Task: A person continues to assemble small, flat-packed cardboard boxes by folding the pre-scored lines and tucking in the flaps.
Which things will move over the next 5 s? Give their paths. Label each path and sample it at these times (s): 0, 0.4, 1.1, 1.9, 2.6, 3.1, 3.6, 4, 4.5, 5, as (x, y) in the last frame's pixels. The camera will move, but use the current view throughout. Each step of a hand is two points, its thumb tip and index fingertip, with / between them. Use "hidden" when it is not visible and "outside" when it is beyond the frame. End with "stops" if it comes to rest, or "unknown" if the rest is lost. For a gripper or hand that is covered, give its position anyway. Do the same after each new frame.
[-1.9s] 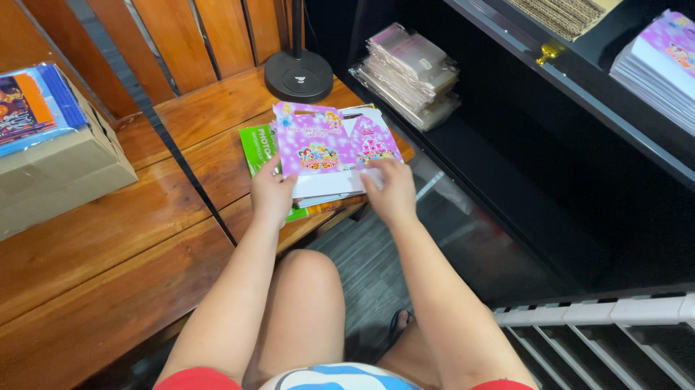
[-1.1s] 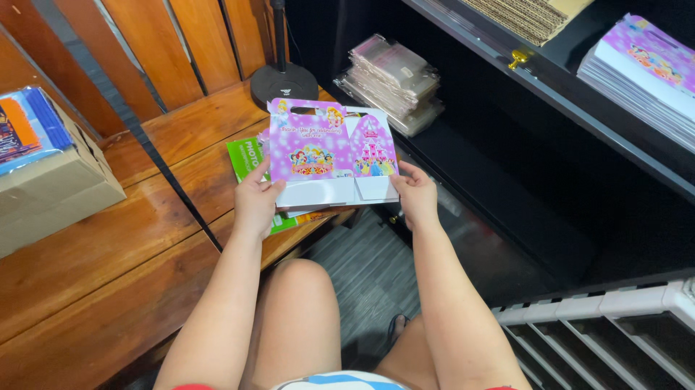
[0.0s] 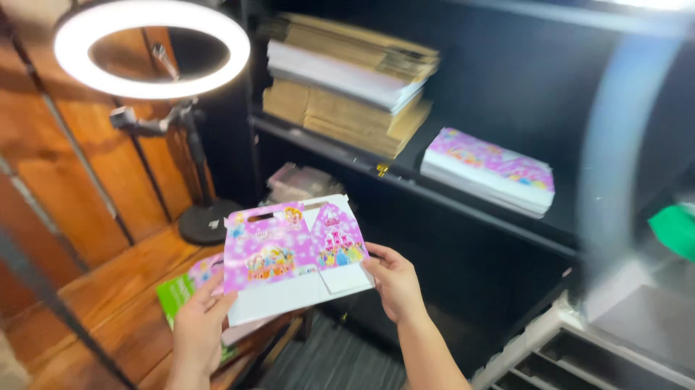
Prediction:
pink princess flat-packed box: (295, 258) (411, 208) (538, 135) (511, 155) (508, 156) (514, 156) (509, 155) (511, 155) (510, 155) (421, 175)
left hand: (235, 295)/(221, 272) (330, 239)/(319, 213) (469, 160)/(443, 126) (448, 167)/(431, 141) (448, 170)/(434, 144) (447, 168)/(435, 145) (440, 169)/(429, 147) (439, 168)/(431, 145) (436, 169)/(429, 148) (389, 207)/(380, 188)
right hand: (363, 261)/(362, 246) (475, 230)/(476, 214) (570, 170)/(582, 165) (546, 172)/(559, 177) (553, 180)/(549, 178) (523, 199)/(552, 185) (526, 200)/(550, 186) (528, 200)/(554, 183) (529, 200)/(551, 187) (506, 189)/(521, 175)

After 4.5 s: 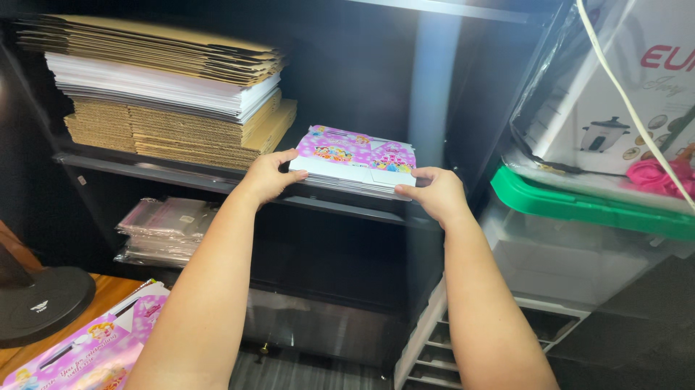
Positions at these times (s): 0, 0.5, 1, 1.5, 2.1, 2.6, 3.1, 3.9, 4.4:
pink princess flat-packed box: (355, 155) (243, 205) stops
pink princess flat-packed box: (100, 351) (100, 351) (100, 351) (100, 351) (85, 382) (84, 384) (83, 384) (93, 369) (95, 381)
left hand: (306, 175)/(296, 153) (257, 232)/(243, 212) outside outside outside outside outside outside outside
right hand: (397, 190)/(414, 172) (371, 185)/(381, 168) (204, 329)/(205, 319) outside outside/(122, 389) outside/(122, 388) outside/(123, 389) (201, 327)/(204, 308) (198, 338)/(200, 322)

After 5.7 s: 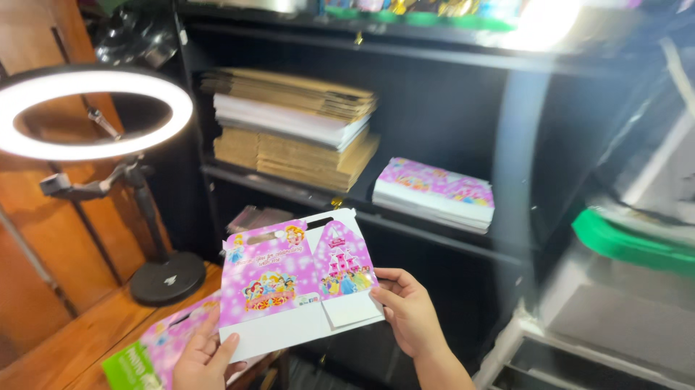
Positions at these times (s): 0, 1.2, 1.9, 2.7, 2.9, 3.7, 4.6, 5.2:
pink princess flat-packed box: (300, 282) (430, 165) (430, 183) (431, 183) (432, 183) (432, 180) (434, 188) (434, 188)
left hand: (236, 340)/(216, 310) (384, 181)/(366, 159) (389, 192)/(373, 174) (392, 189)/(378, 178) (392, 190)/(379, 180) (388, 192)/(378, 183) (353, 228)/(352, 218) (188, 360)/(176, 353)
right hand: (372, 289)/(373, 274) (481, 186)/(492, 183) (481, 200)/(485, 198) (461, 201)/(473, 183) (442, 206)/(449, 199) (441, 209)/(449, 208) (427, 213)/(435, 203) (286, 319)/(284, 307)

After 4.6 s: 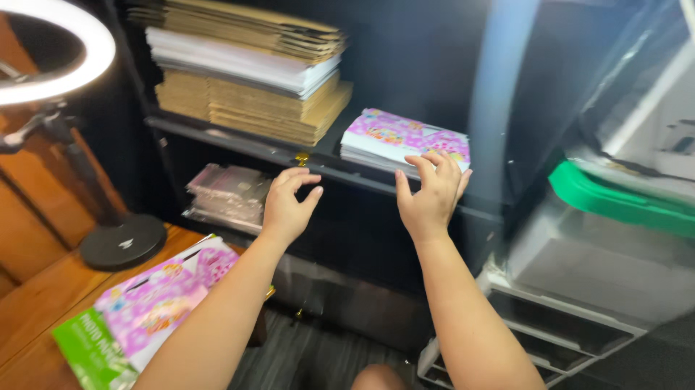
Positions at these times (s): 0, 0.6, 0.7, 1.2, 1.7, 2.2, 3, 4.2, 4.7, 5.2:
pink princess flat-packed box: (168, 298) (168, 298) (168, 298) (168, 298) (172, 306) (174, 305) (169, 295) (204, 277) (319, 185) (415, 121)
left hand: (319, 190)/(319, 179) (149, 329)/(135, 323) (138, 349)/(120, 340) (139, 355)/(117, 346) (139, 358)/(119, 346) (141, 344)/(116, 335) (119, 345)/(91, 335) (138, 327)/(123, 315) (246, 229)/(232, 205) (367, 139)/(344, 111)
right hand: (398, 174)/(408, 163) (252, 285)/(249, 273) (231, 306)/(229, 295) (180, 356)/(185, 325) (181, 363)/(188, 326) (181, 363)/(186, 328) (249, 277)/(253, 261) (282, 264)/(279, 252) (401, 203)/(403, 186) (481, 154)/(489, 146)

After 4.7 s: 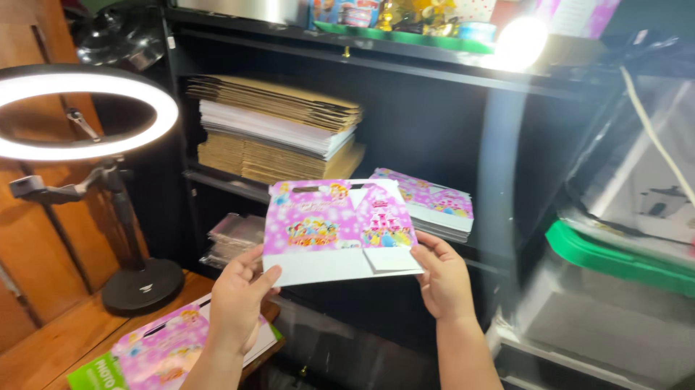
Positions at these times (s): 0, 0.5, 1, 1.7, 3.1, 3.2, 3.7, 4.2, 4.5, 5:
pink princess flat-packed box: (341, 231) (429, 180) (432, 188) (428, 193) (429, 191) (429, 191) (289, 237) stops
pink princess flat-packed box: (179, 347) (179, 347) (179, 347) (179, 347) (179, 347) (179, 347) (179, 347) (179, 347) (179, 347) (80, 383)
left hand: (276, 269)/(264, 247) (382, 193)/(362, 169) (384, 194)/(364, 173) (382, 203)/(363, 185) (378, 203)/(362, 188) (375, 201)/(359, 184) (271, 284)/(262, 274) (163, 383)/(139, 375) outside/(127, 378) (156, 385)/(129, 377)
right hand: (413, 249)/(413, 234) (480, 208)/(487, 202) (473, 204)/(482, 204) (463, 215)/(475, 213) (464, 216)/(473, 212) (467, 213)/(478, 211) (408, 225)/(409, 216) (232, 334)/(234, 320) outside/(193, 361) outside/(195, 361)

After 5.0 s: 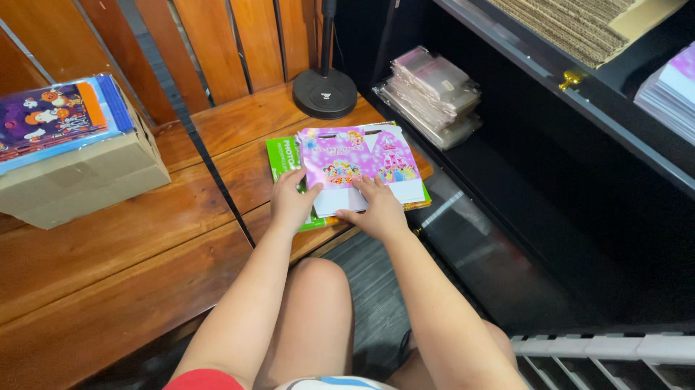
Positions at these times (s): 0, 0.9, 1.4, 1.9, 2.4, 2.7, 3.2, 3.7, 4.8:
pink princess flat-packed box: (361, 168) (361, 168) (361, 167) (361, 165) (361, 159) (364, 165) (363, 171) (376, 165) outside
left hand: (322, 185)/(304, 168) (318, 180)/(306, 166) (324, 186)/(308, 168) (323, 190)/(308, 164) (313, 180)/(301, 154) (313, 185)/(301, 159) (315, 188)/(303, 163) (315, 184)/(302, 158) (667, 120)/(653, 55)
right hand: (337, 216)/(354, 182) (337, 217)/(353, 184) (337, 217)/(353, 184) (339, 214)/(354, 187) (420, 181)/(432, 167) (413, 183)/(419, 174) (410, 189)/(417, 178) (436, 195)/(442, 176) outside

